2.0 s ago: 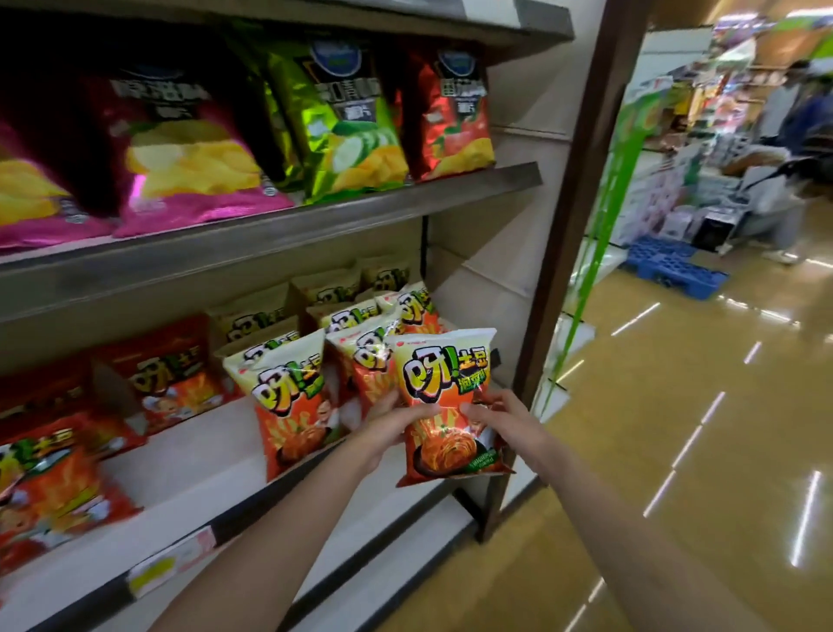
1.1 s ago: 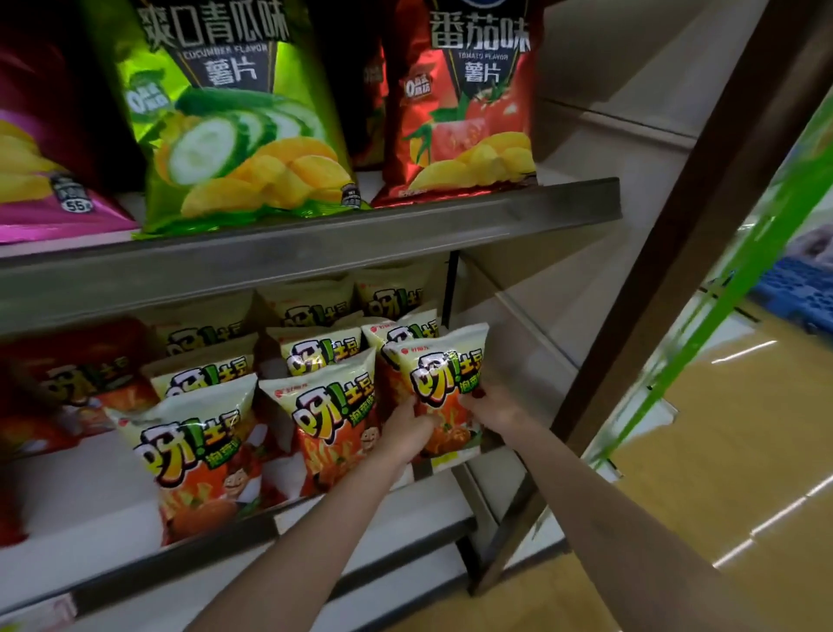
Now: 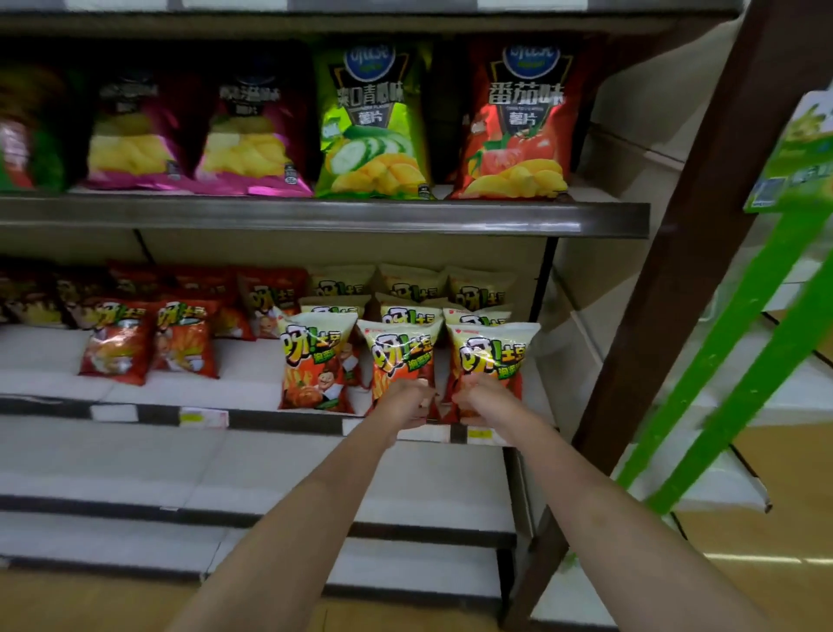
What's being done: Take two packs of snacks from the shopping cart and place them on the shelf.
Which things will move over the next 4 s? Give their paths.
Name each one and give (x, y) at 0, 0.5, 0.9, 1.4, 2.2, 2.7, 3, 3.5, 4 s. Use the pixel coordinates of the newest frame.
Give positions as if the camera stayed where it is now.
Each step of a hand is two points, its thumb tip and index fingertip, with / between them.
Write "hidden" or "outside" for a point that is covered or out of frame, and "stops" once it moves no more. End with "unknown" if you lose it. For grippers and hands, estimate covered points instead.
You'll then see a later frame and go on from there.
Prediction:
left hand: (433, 392)/(433, 393) (110, 386)/(131, 391) outside outside outside outside outside outside outside
right hand: (452, 398)/(452, 385) (212, 352)/(209, 354) outside outside outside outside outside outside outside

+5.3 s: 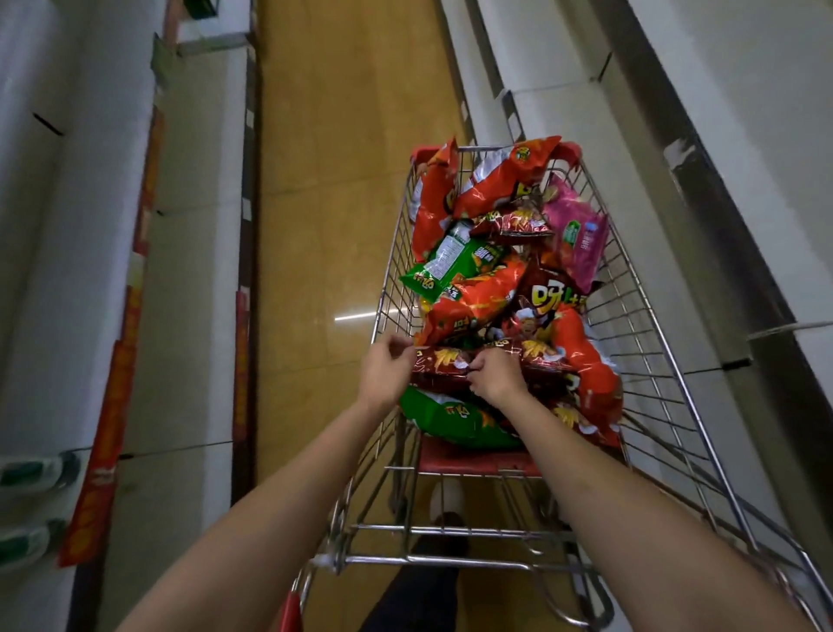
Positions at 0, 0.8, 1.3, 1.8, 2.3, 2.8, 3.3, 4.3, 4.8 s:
dark brown snack bag: (449, 367) (473, 280) (483, 285) (389, 299) (397, 295) (408, 260) (329, 244) (564, 550) hidden
red-orange snack bag: (474, 300) hidden hidden (462, 300) (488, 300) (490, 262) (507, 288) outside hidden
left hand: (412, 351)/(414, 347) (529, 328)/(440, 247) (479, 284)/(466, 281) (370, 282)/(395, 292) (374, 282)/(398, 292) (381, 241)/(421, 256) (271, 208)/(375, 218) (438, 480)/(579, 489) unknown
right hand: (470, 376)/(471, 378) (507, 270)/(504, 268) (546, 220)/(563, 213) (480, 296)/(471, 299) (470, 334)/(450, 319) (540, 218)/(531, 229) (512, 179)/(493, 211) unknown

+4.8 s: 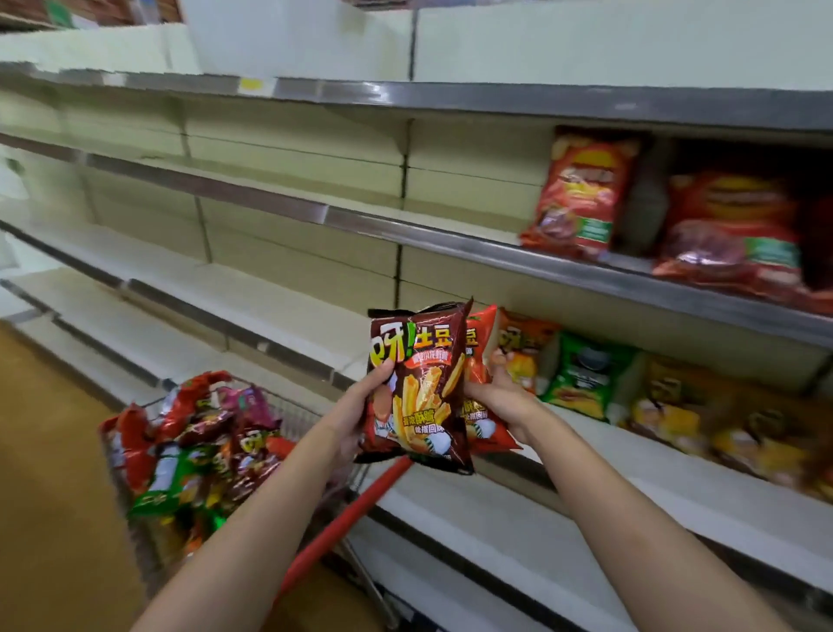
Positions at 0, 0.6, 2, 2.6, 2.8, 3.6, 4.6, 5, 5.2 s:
dark brown snack bag: (416, 386) (624, 453) outside outside outside outside outside outside outside
red-orange snack bag: (485, 382) (717, 478) outside outside outside outside outside outside outside
left hand: (395, 367)/(413, 385) (630, 435)/(607, 432) outside outside outside outside outside outside unknown
right hand: (444, 387)/(472, 367) (736, 512)/(757, 477) outside outside outside outside outside outside unknown

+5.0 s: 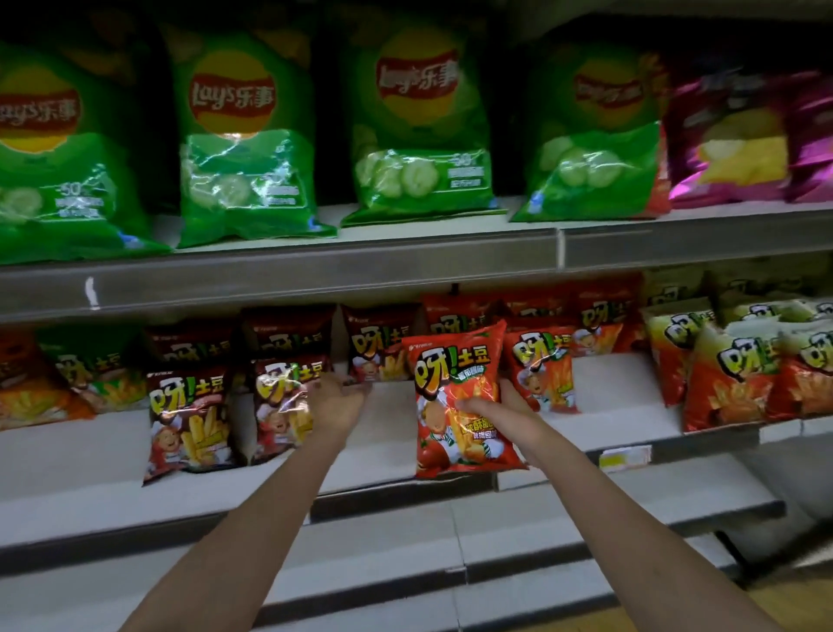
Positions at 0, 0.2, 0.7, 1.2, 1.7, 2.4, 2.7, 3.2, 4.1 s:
red-orange snack bag: (459, 401) (540, 399) (634, 403) (613, 358) (608, 357) (610, 361) (610, 361) hidden hidden
left hand: (367, 382)/(353, 388) (530, 388)/(514, 401) (711, 416)/(629, 385) (643, 374)/(625, 354) (639, 368)/(639, 357) (538, 411)/(534, 407) (353, 612)/(351, 608) unknown
right hand: (451, 402)/(472, 379) (556, 404)/(576, 385) (673, 405)/(674, 391) (646, 353)/(649, 347) (638, 370)/(636, 362) (593, 384)/(606, 384) (451, 523)/(456, 512) outside unknown

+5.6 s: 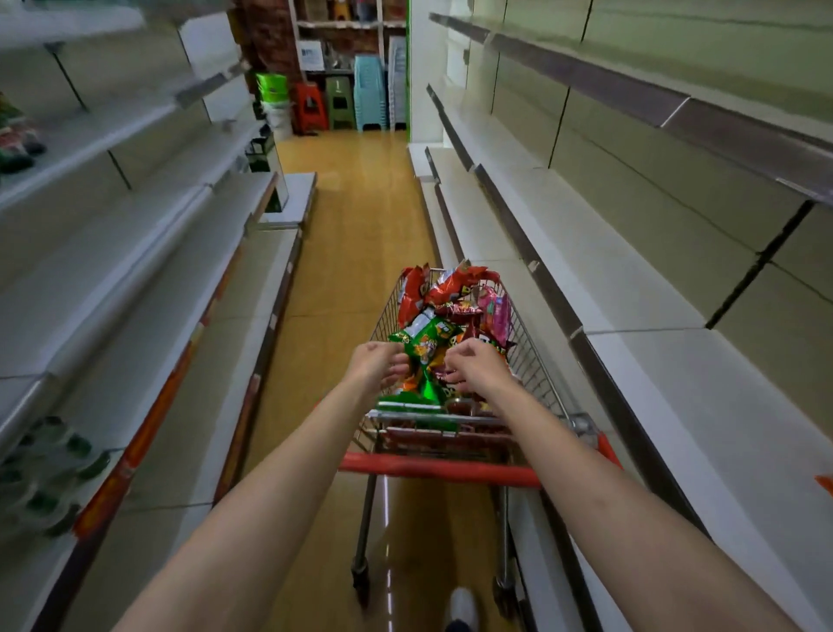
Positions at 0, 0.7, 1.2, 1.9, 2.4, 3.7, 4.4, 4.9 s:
dark brown snack bag: hidden (462, 349) (454, 375) (437, 332) (433, 342) (426, 268) (416, 217) (378, 206)
red-orange snack bag: hidden (506, 399) (506, 399) (506, 399) (498, 385) (487, 313) (494, 292) (464, 270)
left hand: (400, 349)/(402, 353) (440, 323)/(438, 326) (428, 350)/(427, 347) (439, 312)/(430, 329) (440, 326)/(429, 341) (423, 259)/(433, 280) (383, 201)/(421, 230) (352, 199)/(399, 225)
right hand: (449, 355)/(447, 357) (467, 330)/(468, 328) (470, 381)/(470, 367) (464, 310)/(461, 313) (480, 378)/(502, 366) (492, 301)/(488, 285) (461, 198)/(466, 219) (449, 176)/(463, 200)

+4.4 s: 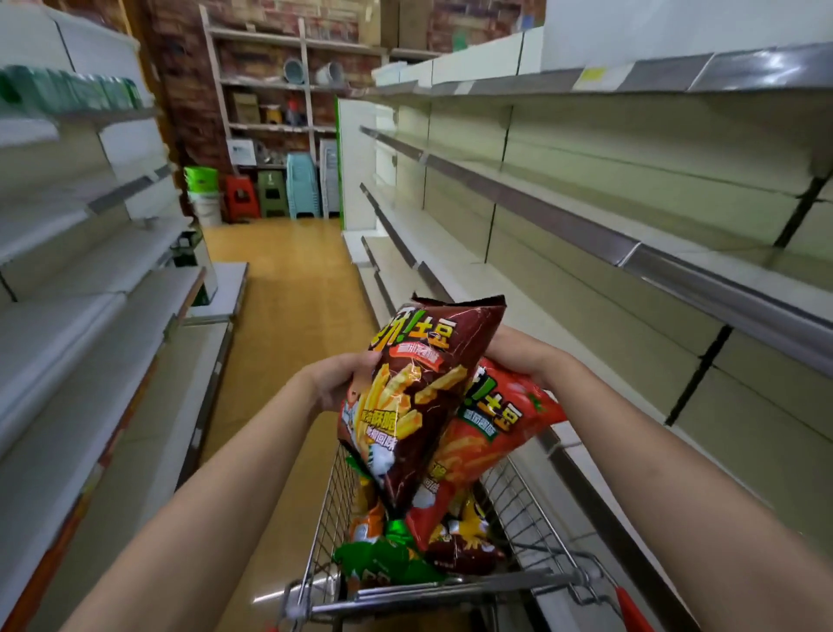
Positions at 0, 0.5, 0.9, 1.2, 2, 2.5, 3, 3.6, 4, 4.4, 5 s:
dark brown snack bag: (410, 391) (359, 370) (380, 334) (420, 351) (680, 589) outside hidden hidden hidden hidden hidden
red-orange snack bag: (484, 437) (445, 410) (463, 369) (528, 396) outside hidden hidden hidden hidden hidden hidden
left hand: (374, 380)/(408, 390) (329, 367)/(378, 380) (356, 331)/(404, 341) (393, 348)/(441, 360) (697, 576)/(689, 551) outside unknown
right hand: (444, 346)/(447, 362) (427, 320)/(441, 339) (418, 343)/(453, 353) (483, 388)/(517, 384) outside unknown

